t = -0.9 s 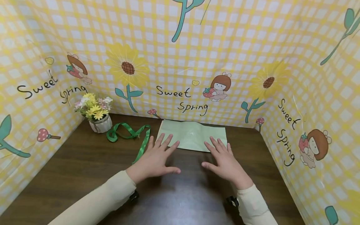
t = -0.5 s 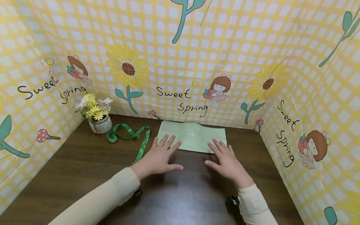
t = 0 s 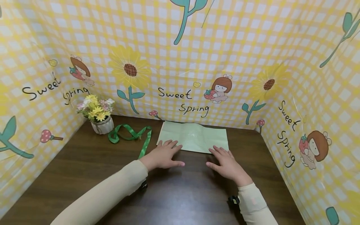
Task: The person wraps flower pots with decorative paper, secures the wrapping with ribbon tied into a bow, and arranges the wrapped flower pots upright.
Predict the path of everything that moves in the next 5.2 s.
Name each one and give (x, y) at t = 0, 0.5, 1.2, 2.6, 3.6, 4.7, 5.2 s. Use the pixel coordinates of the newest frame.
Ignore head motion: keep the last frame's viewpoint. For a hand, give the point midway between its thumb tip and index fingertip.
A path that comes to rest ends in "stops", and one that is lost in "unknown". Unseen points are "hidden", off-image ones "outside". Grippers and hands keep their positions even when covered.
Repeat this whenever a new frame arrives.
green and cream wrapping paper: (193, 138) (193, 138) (193, 138) (195, 143) (199, 148) stops
left hand: (177, 153) (178, 156) (180, 155) (179, 161) (181, 161) (180, 162) (187, 170)
right hand: (202, 155) (199, 152) (198, 154) (197, 162) (192, 173) (192, 143) (193, 143)

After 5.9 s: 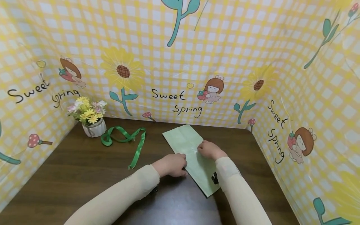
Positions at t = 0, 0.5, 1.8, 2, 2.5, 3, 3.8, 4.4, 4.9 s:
green and cream wrapping paper: (195, 154) (195, 156) (201, 155) (201, 155) (202, 155) (204, 155) stops
left hand: (178, 172) (178, 167) (181, 160) (181, 161) stops
right hand: (191, 148) (194, 151) (202, 153) (202, 152) (204, 152) (212, 150) (217, 155) (212, 151) (210, 157)

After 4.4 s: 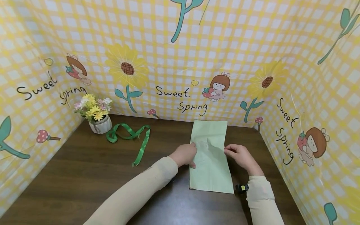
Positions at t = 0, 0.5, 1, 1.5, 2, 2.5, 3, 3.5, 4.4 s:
green and cream wrapping paper: (210, 154) (210, 153) (210, 154) (210, 154) (209, 154) (210, 155) (210, 155) (205, 154) (189, 152)
left hand: (188, 161) (187, 161) (187, 159) (190, 152) (200, 142) (219, 146) (214, 142) (196, 128) (155, 131)
right hand: (217, 150) (215, 156) (216, 157) (216, 158) (216, 158) (217, 156) (215, 156) (212, 159) (212, 159)

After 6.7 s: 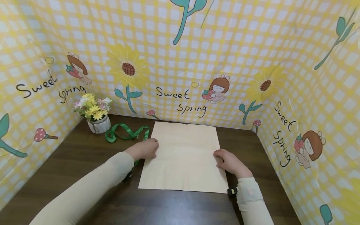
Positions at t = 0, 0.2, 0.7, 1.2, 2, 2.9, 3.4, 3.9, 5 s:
white pot of flowers: (97, 116) (97, 116) (97, 116) (97, 116) hidden (97, 116) (124, 106) (178, 122) (191, 135)

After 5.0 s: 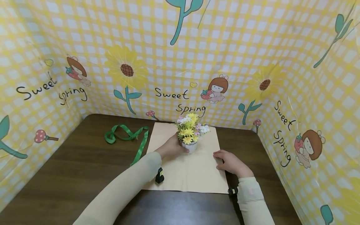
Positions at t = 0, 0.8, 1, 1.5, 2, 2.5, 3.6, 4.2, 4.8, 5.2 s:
green and cream wrapping paper: (183, 155) (174, 160) (174, 160) (174, 160) (174, 160) (175, 160) (173, 159) stops
white pot of flowers: (190, 136) (179, 139) (181, 139) (199, 139) (204, 144) (207, 148) (206, 148) (204, 148) stops
left hand: (182, 139) (172, 143) (173, 143) (181, 143) (187, 143) (189, 145) (190, 142) (179, 138) (136, 145) (134, 147)
right hand: (209, 159) (199, 165) (199, 165) (199, 166) (201, 171) (196, 173) (188, 143) (188, 144) (188, 147) (188, 147)

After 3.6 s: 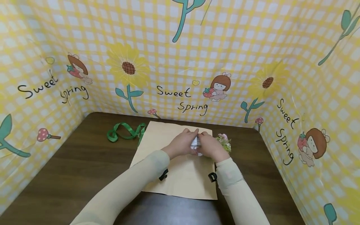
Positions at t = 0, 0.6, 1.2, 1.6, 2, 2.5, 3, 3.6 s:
green and cream wrapping paper: (176, 158) (176, 158) (176, 158) (174, 158) (173, 160) (171, 162) (171, 163) (171, 168)
white pot of flowers: (208, 146) (206, 146) (206, 148) (206, 149) (207, 149) (204, 151) (199, 153) (189, 154)
left hand: (192, 141) (181, 137) (138, 144) (136, 146) (134, 148) (133, 146) (139, 134) (163, 130)
right hand: (190, 141) (190, 142) (191, 145) (191, 145) (191, 145) (189, 147) (183, 149) (173, 150)

